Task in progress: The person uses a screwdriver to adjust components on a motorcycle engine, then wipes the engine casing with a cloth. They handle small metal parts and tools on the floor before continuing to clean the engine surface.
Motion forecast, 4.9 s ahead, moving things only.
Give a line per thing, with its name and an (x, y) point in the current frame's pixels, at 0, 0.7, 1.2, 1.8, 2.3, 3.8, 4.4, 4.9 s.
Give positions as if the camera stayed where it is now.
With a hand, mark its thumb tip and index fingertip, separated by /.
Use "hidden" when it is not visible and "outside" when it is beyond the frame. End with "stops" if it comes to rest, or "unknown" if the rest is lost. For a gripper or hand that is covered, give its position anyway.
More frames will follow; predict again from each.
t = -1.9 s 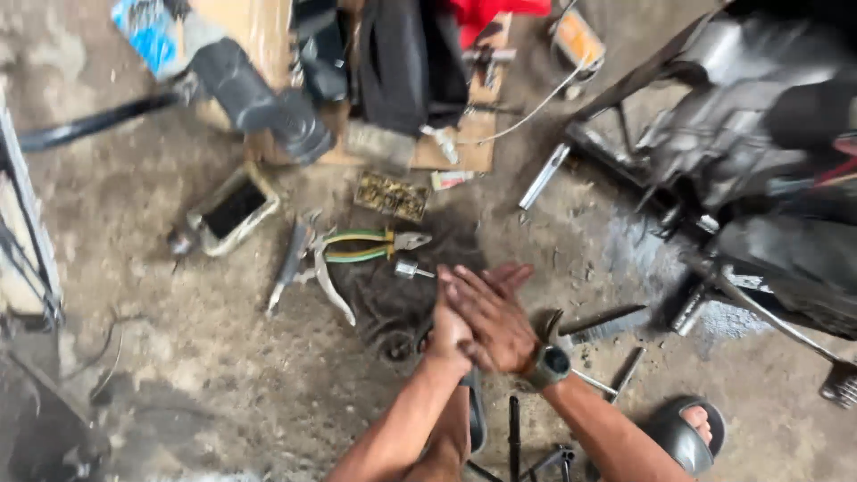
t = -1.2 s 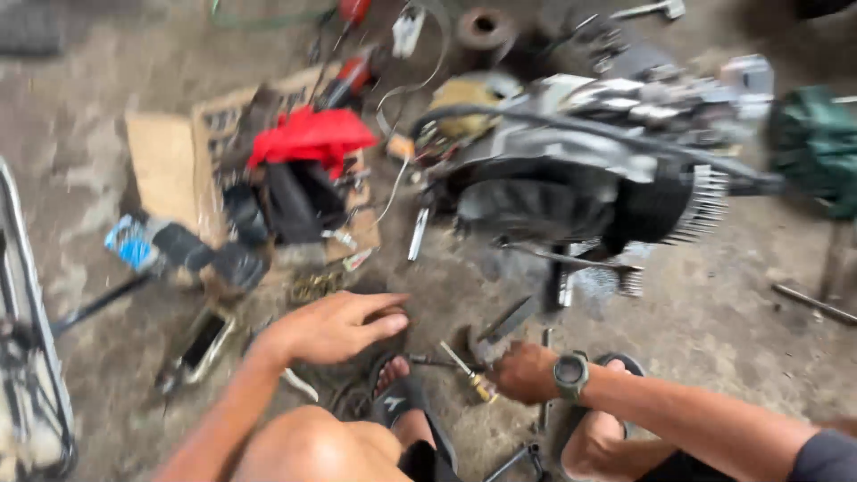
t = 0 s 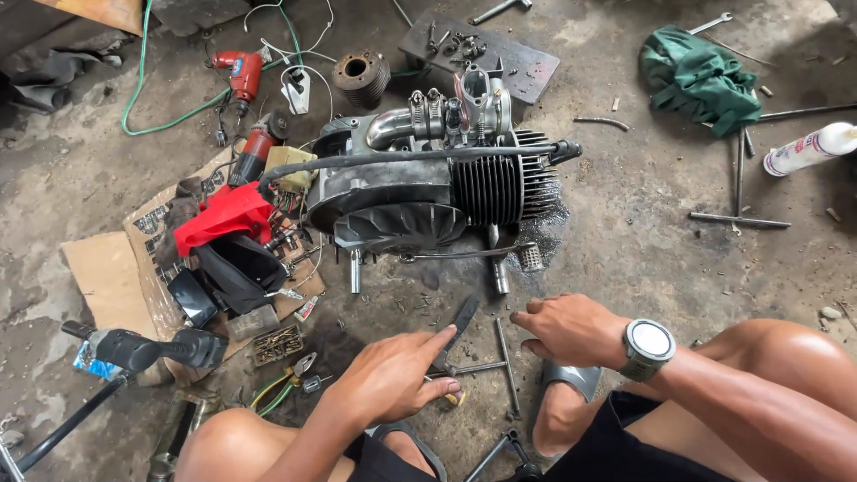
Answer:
left hand: (457, 384)/(452, 326) (429, 419)/(425, 354) (398, 351)/(384, 319) (333, 254)/(356, 262) (341, 237)/(356, 253) (374, 224)/(368, 230) (335, 246)/(351, 258) (332, 238)/(345, 256)
right hand: (523, 346)/(519, 322) (514, 352)/(514, 331) (483, 295)/(461, 257) (484, 266)/(456, 229) (491, 266)/(462, 230) (491, 286)/(465, 251) (479, 269)/(451, 228) (492, 275)/(457, 230)

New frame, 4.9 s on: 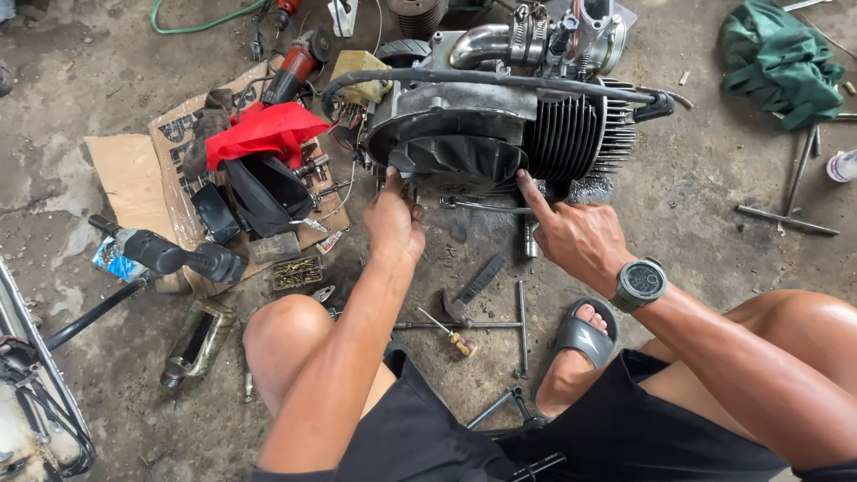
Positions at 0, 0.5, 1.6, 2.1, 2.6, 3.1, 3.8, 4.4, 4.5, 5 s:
left hand: (393, 164)/(405, 185) (424, 157)/(416, 169) (398, 172)/(408, 178) (410, 164)/(411, 169) (344, 159)/(372, 180) (267, 189)/(294, 185) (241, 209)/(268, 205) (153, 262)/(194, 241) (140, 272)/(182, 249) (87, 285)/(130, 253)
right hand: (552, 228)/(523, 177) (534, 252)/(515, 208) (537, 218)/(505, 172) (543, 235)/(519, 184) (530, 258)/(525, 242) (515, 251)/(524, 248) (510, 234)/(511, 228) (494, 283)/(488, 270) (496, 280)/(491, 265) (506, 287)/(509, 277)

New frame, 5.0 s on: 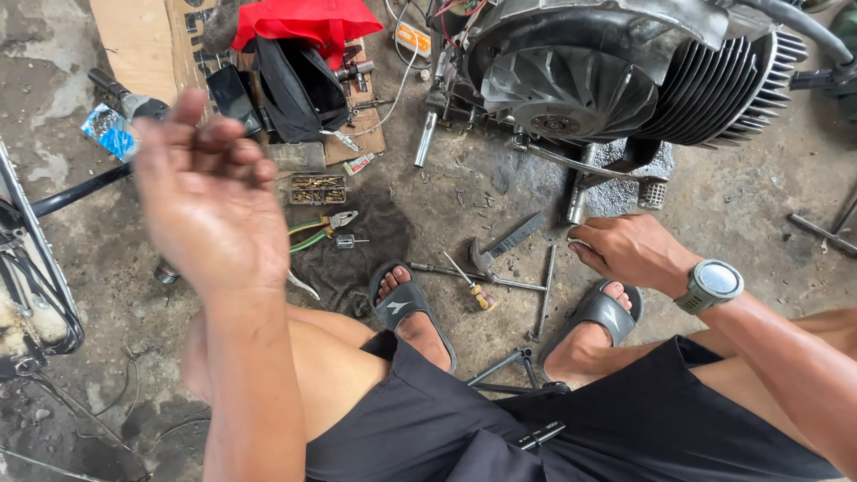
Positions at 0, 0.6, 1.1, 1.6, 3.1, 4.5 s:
dark grey rag: (364, 249) (364, 249) (364, 249) (364, 249) (347, 244) hidden
small silver cylindrical part with stem: (345, 241) (345, 241) (345, 241) (342, 239) (310, 163) (310, 163)
left hand: (145, 132)/(199, 103) outside/(19, 182) outside (273, 228)/(269, 223) (327, 263)/(322, 261) (644, 330)/(637, 285)
right hand: (573, 248)/(574, 238) (573, 257)/(567, 245) (527, 268)/(523, 258) (341, 245)/(340, 224) (339, 274)/(334, 240) unknown

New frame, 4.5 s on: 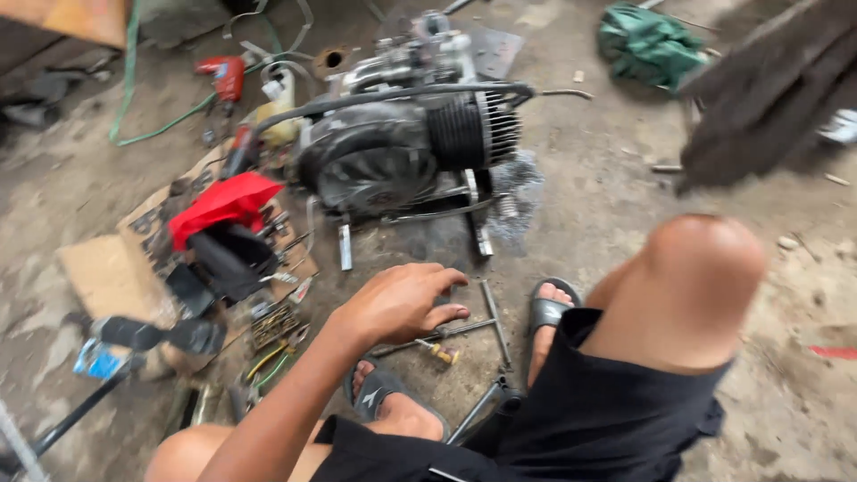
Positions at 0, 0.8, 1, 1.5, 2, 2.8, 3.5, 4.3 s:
dark grey rag: hidden (822, 137) (786, 206) (731, 207) (727, 172) (518, 214) (453, 188) (453, 198)
left hand: (465, 314)/(462, 285) (564, 258)/(561, 245) (582, 242)/(580, 234) (608, 229)/(604, 231) (654, 183)/(658, 182) (452, 238)/(467, 239) (379, 248)/(396, 241) (379, 253)/(400, 247)

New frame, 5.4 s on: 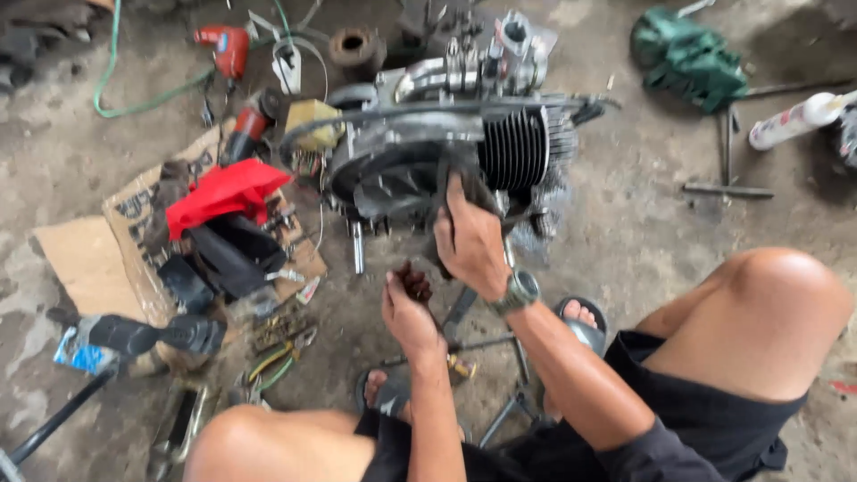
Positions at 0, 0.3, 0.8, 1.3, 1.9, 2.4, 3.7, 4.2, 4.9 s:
dark grey rag: (463, 187) (478, 196) (464, 188) (470, 190) (451, 192) (459, 194) (450, 190) (449, 180) (460, 196)
left hand: (391, 275)/(409, 267) (387, 272)/(403, 264) (386, 268)/(404, 261) (384, 270)/(404, 262) (382, 277)/(403, 268) (373, 282)/(391, 273) (362, 280)/(381, 271) (366, 281)/(384, 273) (371, 280)/(390, 271)
right hand: (446, 220)/(445, 183) (451, 227)/(445, 195) (446, 220)/(437, 186) (454, 228)/(446, 194) (454, 227)/(447, 192) (459, 236)/(455, 190) (424, 230)/(411, 189) (422, 225)/(408, 182) (450, 239)/(430, 202)

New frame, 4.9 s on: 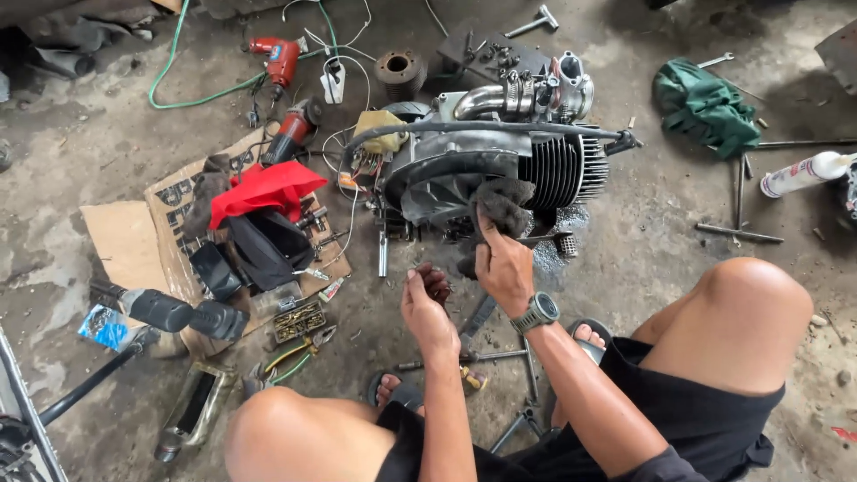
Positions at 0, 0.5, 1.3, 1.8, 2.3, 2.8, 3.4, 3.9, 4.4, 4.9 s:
dark grey rag: (502, 208) (430, 230) (439, 235) (514, 261) (531, 253) (491, 273) (428, 209) (416, 216) (427, 228) (411, 209)
left hand: (411, 275)/(430, 269) (411, 280)/(433, 272) (407, 274)/(425, 267) (422, 197)/(414, 209) (429, 198)/(418, 213) (462, 267)/(463, 260) (423, 195)/(404, 198) (410, 203)/(402, 210) (413, 210)/(405, 213) (408, 216)/(401, 214)
right hand: (488, 246)/(474, 210) (445, 236)/(434, 199) (440, 245)/(439, 202) (539, 265)/(515, 241) (551, 256)/(538, 225) (511, 248)/(504, 224) (461, 244)/(439, 205) (449, 244)/(424, 204) (449, 251)/(437, 204) (434, 244)/(427, 196)

